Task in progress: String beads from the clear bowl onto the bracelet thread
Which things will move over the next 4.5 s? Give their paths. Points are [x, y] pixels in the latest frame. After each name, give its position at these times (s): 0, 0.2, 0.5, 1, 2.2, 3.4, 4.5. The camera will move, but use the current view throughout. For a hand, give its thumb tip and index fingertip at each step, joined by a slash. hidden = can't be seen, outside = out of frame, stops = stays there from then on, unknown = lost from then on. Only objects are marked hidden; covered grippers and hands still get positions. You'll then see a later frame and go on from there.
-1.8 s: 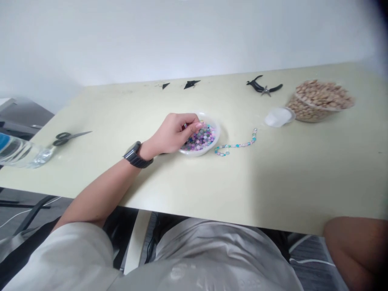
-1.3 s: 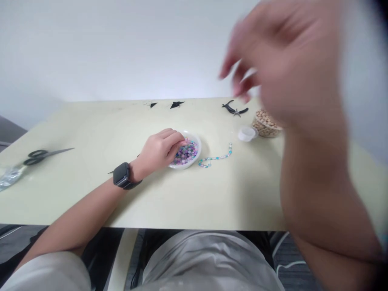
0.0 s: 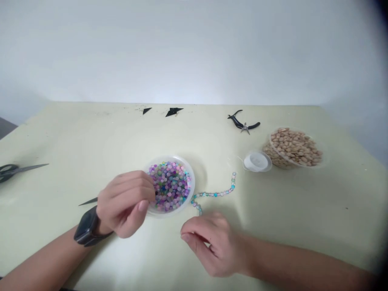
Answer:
left hand: [149, 201]/[159, 206] [160, 178]/[173, 172] [163, 180]/[173, 178] [162, 177]/[176, 164] [162, 168]/[170, 162] [141, 194]/[142, 195] [164, 248]/[163, 240]
right hand: [188, 239]/[187, 242] [189, 233]/[190, 236] [189, 227]/[192, 231] [189, 224]/[191, 229] [190, 220]/[193, 227] [189, 226]/[191, 232] [186, 250]/[188, 257]

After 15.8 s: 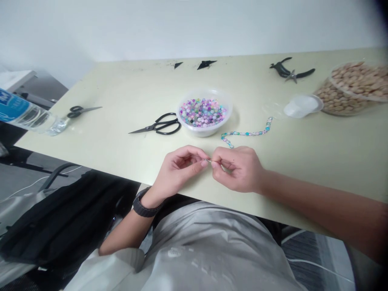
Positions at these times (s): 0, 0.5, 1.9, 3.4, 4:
beaded bracelet thread: [242, 133] [244, 133] [268, 124] [258, 125] [253, 126]
left hand: [209, 164]/[208, 160] [212, 164]/[209, 158] [201, 151]/[206, 154] [195, 99]/[200, 100] [203, 103]/[209, 100]
right hand: [216, 165]/[221, 170] [214, 165]/[219, 169] [227, 144]/[218, 143] [224, 143]/[227, 152] [223, 142]/[226, 153]

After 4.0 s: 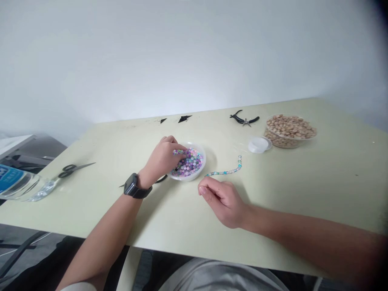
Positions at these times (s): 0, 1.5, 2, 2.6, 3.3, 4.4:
left hand: [184, 153]/[189, 150] [182, 152]/[187, 154] [181, 151]/[181, 151] [179, 196]/[178, 200] [189, 204]/[186, 203] [192, 207]/[189, 204]
right hand: [202, 190]/[207, 199] [201, 191]/[208, 200] [201, 193]/[207, 200] [200, 199]/[204, 204] [197, 205]/[198, 208] [198, 208]/[202, 213]

